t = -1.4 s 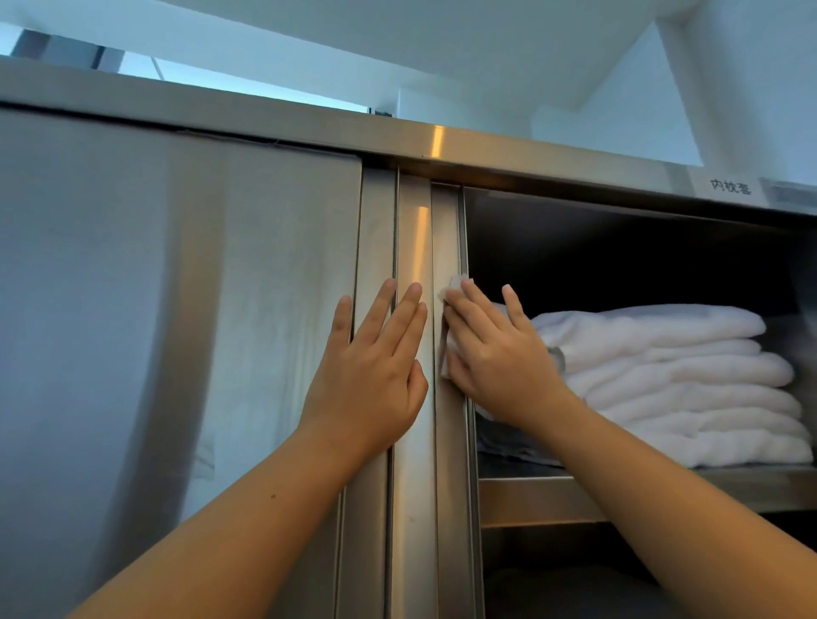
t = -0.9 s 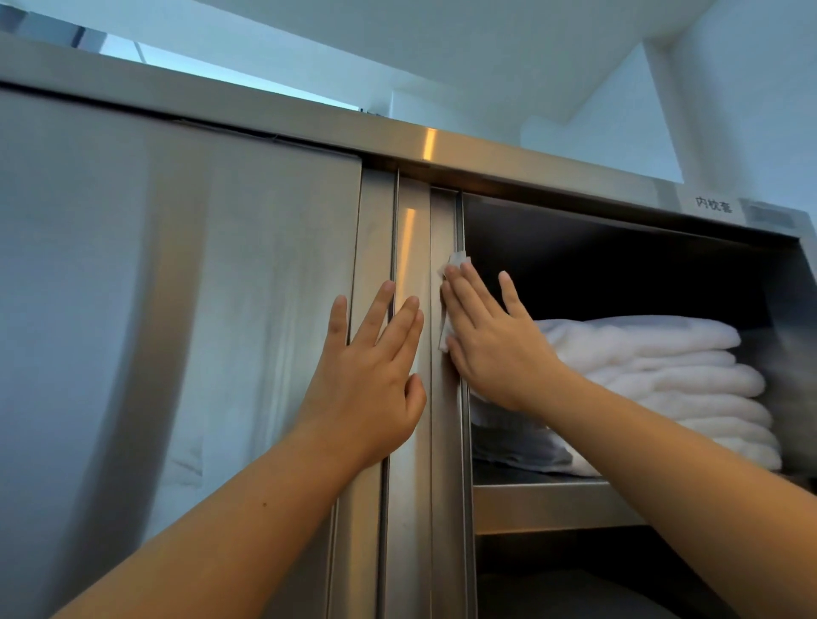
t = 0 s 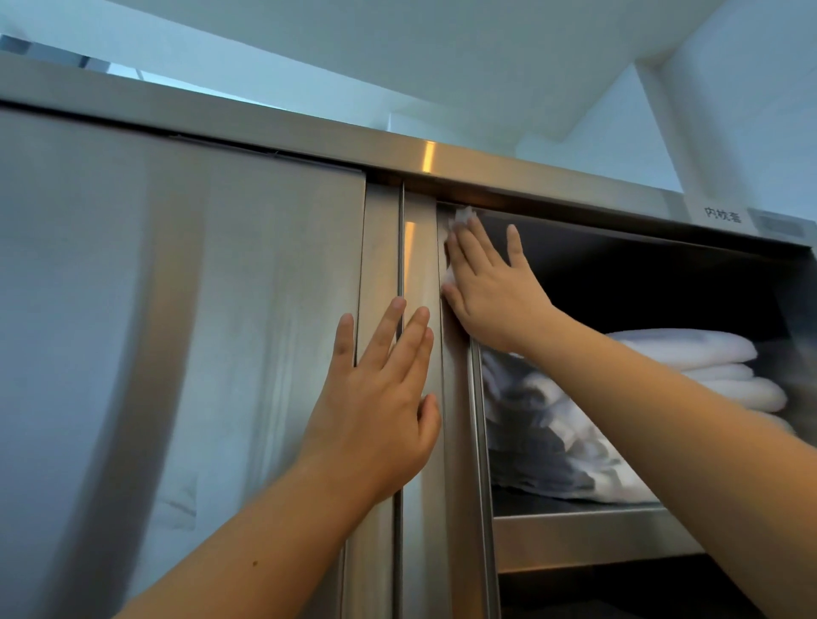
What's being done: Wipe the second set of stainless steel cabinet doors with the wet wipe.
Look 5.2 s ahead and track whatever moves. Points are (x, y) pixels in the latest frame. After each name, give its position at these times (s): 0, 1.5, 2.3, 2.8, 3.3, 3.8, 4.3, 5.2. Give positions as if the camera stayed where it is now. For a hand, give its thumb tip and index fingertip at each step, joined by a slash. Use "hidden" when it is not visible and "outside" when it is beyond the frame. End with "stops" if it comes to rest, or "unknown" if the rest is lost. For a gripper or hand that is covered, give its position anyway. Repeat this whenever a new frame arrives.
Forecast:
white wet wipe: (458, 240) (460, 257) (471, 423) (481, 589) outside outside outside outside
left hand: (432, 391)/(420, 333) (439, 384)/(434, 308) (427, 513)/(419, 433) outside/(418, 524) outside/(419, 618) outside outside outside
right hand: (442, 276)/(449, 224) (441, 301)/(452, 246) (463, 489)/(469, 423) outside/(475, 592) outside outside outside outside

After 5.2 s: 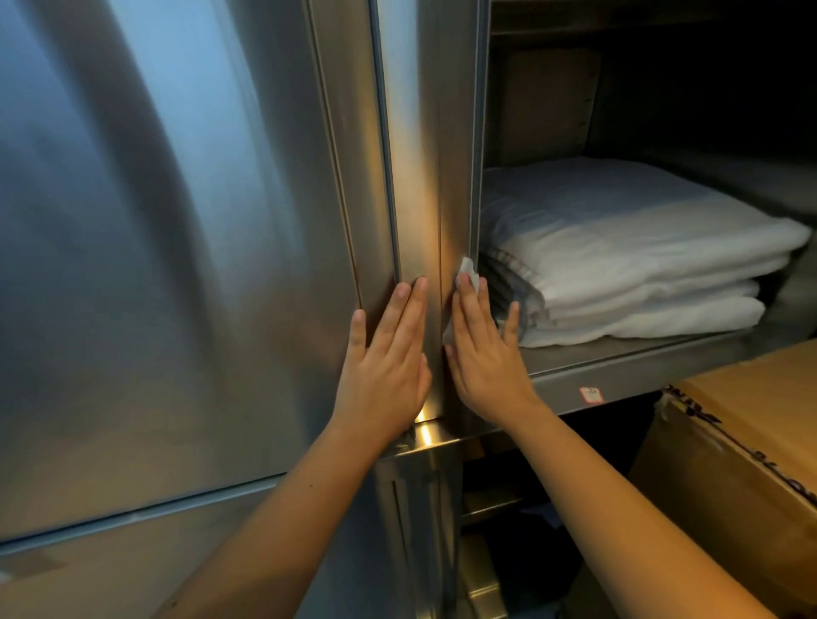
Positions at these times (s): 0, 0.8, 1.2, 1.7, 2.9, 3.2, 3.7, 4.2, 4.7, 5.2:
white wet wipe: (463, 287) (462, 354) (463, 400) (464, 406) outside outside outside outside outside outside
left hand: (419, 346)/(418, 285) (418, 346)/(418, 286) (417, 347)/(420, 286) (418, 347)/(419, 285) outside outside outside outside outside outside
right hand: (454, 337)/(463, 284) (450, 403)/(458, 352) (452, 451)/(457, 403) (466, 445)/(463, 411) outside outside outside outside outside outside

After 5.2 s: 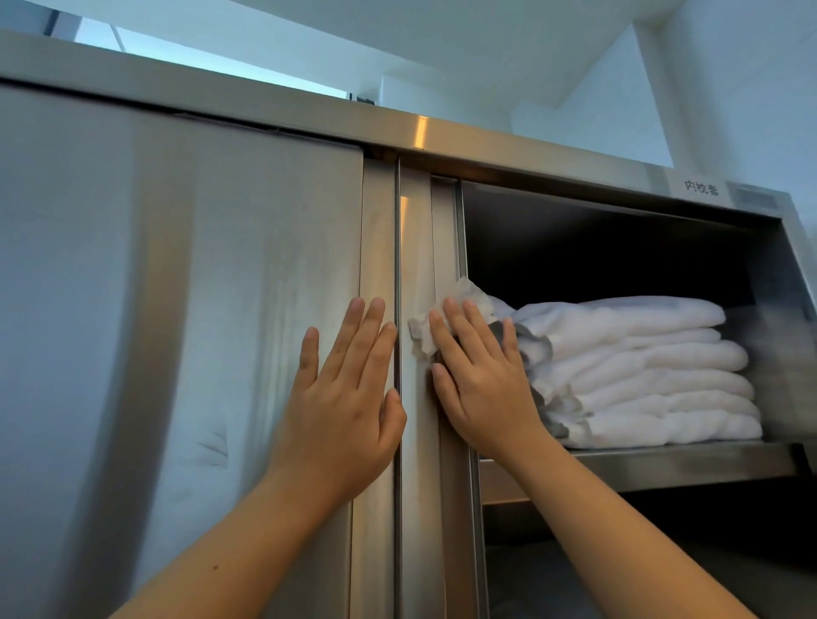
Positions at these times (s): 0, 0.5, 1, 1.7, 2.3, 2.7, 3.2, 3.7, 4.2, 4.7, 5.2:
white wet wipe: (449, 316) (449, 263) (440, 219) (441, 204) (442, 227) (450, 252) (446, 199) (448, 289) (450, 365) (451, 383) (450, 404)
left hand: (392, 384)/(386, 320) (405, 301)/(395, 229) (409, 302)/(397, 230) (407, 306)/(397, 242) (406, 308)/(401, 248) (400, 332)/(395, 270) (406, 366)/(397, 302) (410, 374)/(398, 306) (402, 443)/(395, 376) stops
right hand: (435, 358)/(437, 312) (410, 307)/(422, 246) (401, 248)/(415, 194) (408, 233)/(418, 181) (398, 261)/(421, 205) (403, 303)/(428, 241) (399, 240)/(423, 185) (405, 341)/(427, 278) (403, 427)/(429, 353) (407, 452)/(433, 373) (404, 476)/(432, 397)

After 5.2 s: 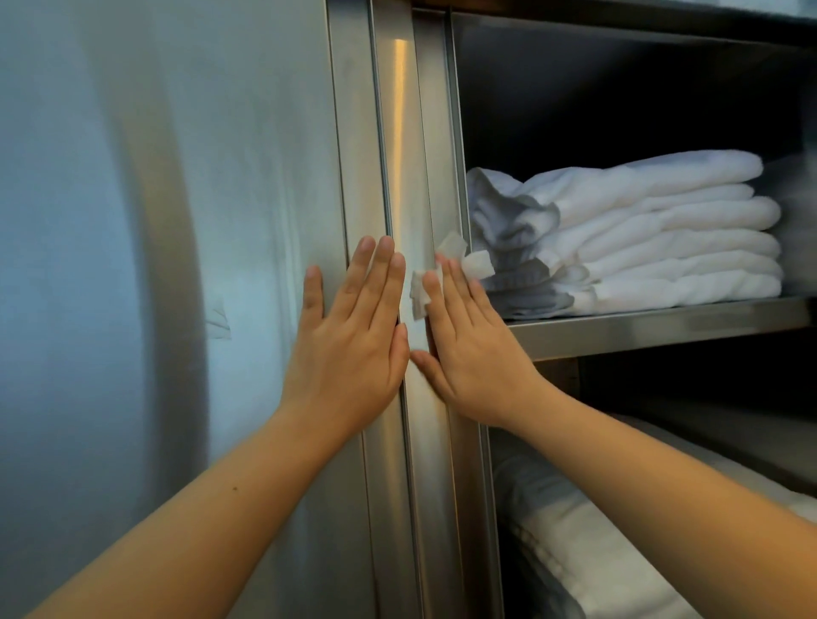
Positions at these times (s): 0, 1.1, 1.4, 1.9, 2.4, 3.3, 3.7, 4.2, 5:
white wet wipe: (448, 273) (464, 431) (468, 475) (469, 489) (480, 580) outside outside outside (471, 527)
left hand: (399, 315)/(389, 248) (414, 459)/(401, 389) (420, 510)/(405, 438) (424, 575)/(414, 499) outside/(421, 575) outside outside outside (408, 500)/(396, 420)
right hand: (407, 343)/(430, 269) (426, 504)/(448, 423) (428, 550)/(452, 468) (435, 557)/(459, 482) outside/(469, 574) outside outside outside (425, 602)/(450, 510)

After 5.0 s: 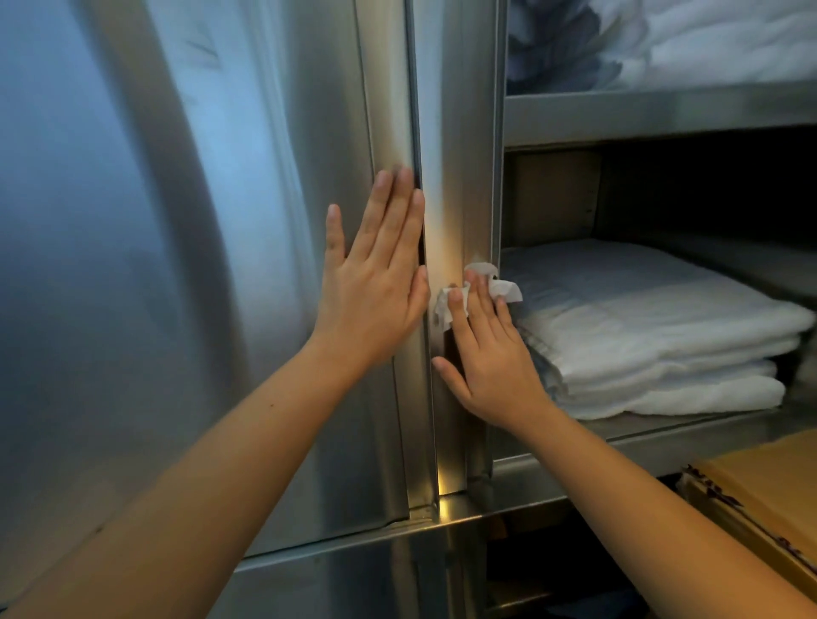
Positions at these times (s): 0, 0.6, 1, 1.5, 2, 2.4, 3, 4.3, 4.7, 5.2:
white wet wipe: (475, 294) (478, 110) outside outside outside outside outside outside outside outside
left hand: (420, 259)/(410, 184) (413, 156)/(411, 77) (426, 5)/outside outside outside outside outside outside outside outside
right hand: (431, 346)/(457, 282) (437, 172)/(454, 112) (424, 56)/outside outside outside outside outside outside outside outside

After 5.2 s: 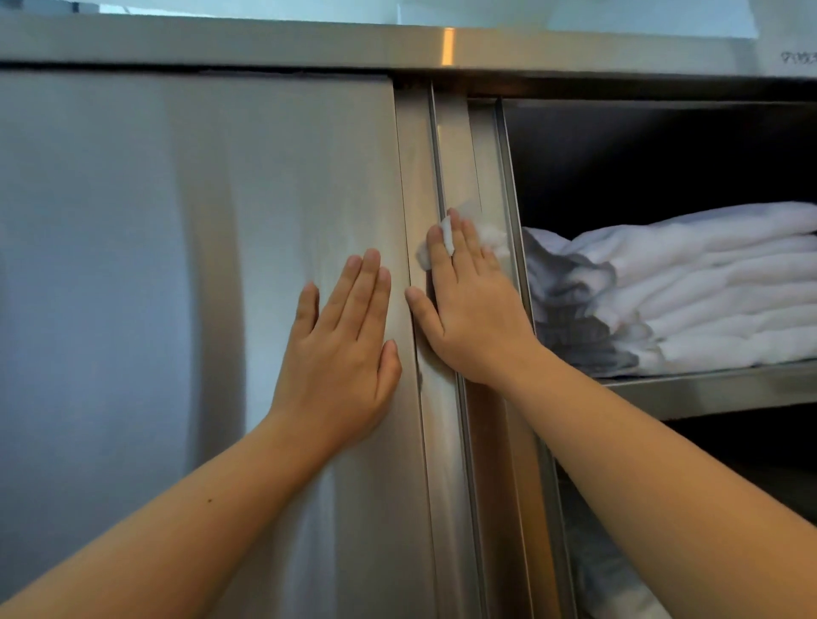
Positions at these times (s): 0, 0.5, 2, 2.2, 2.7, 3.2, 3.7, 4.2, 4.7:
white wet wipe: (460, 241) (473, 317) (488, 434) (496, 515) (492, 468) (492, 474) outside outside outside
left hand: (389, 331)/(375, 266) (411, 396)/(391, 325) (392, 513)/(387, 431) (389, 512)/(387, 432) (392, 511)/(387, 430) (407, 534)/(399, 450) outside outside outside
right hand: (407, 281)/(433, 215) (414, 366)/(442, 293) (428, 498)/(461, 420) (436, 590)/(464, 497) (432, 538)/(464, 456) (432, 542)/(462, 455) outside outside outside

